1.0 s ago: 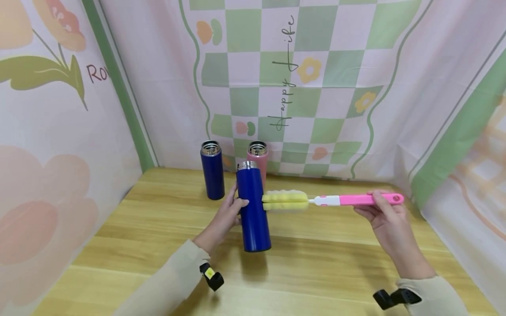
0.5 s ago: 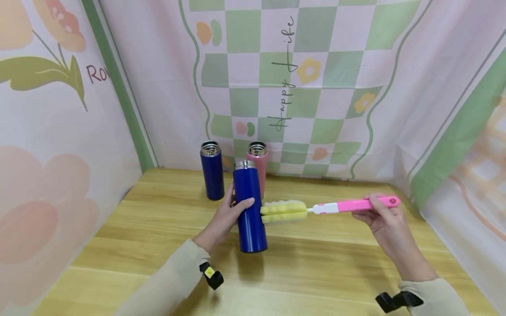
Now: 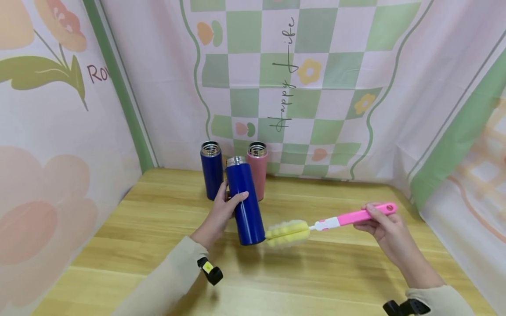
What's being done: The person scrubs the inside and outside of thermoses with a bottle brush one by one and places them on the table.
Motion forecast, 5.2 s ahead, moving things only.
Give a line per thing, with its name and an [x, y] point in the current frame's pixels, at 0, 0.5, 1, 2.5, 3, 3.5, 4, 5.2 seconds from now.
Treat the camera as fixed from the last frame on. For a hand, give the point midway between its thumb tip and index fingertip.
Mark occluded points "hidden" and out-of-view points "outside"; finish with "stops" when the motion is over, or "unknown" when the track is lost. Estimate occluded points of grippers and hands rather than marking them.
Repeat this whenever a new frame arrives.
dark blue thermos: [245, 202] [244, 198] [246, 195] [244, 194] [250, 194] [252, 198] [266, 193] [290, 179]
bottle brush with yellow sponge and pink handle: [330, 223] [322, 228] [310, 229] [314, 228] [306, 228] [315, 230] [323, 231] [357, 232]
left hand: [249, 183] [247, 179] [249, 178] [244, 177] [250, 177] [255, 179] [271, 176] [299, 172]
right hand: [376, 209] [368, 213] [355, 212] [359, 213] [349, 212] [358, 214] [366, 215] [401, 220]

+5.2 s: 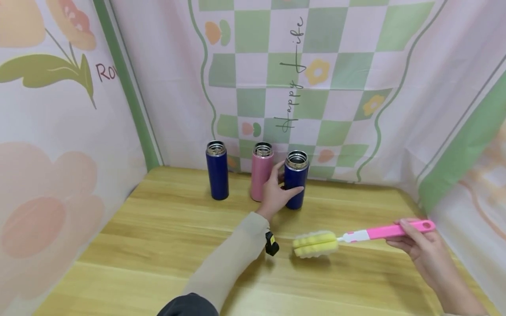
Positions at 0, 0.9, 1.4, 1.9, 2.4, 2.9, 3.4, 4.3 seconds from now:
bottle brush with yellow sponge and pink handle: [364, 235] [366, 235] [363, 234] [367, 228] [371, 221] [370, 210] [363, 212] [356, 222]
left hand: [305, 174] [308, 171] [310, 170] [307, 172] [308, 181] [300, 192] [286, 200] [259, 204]

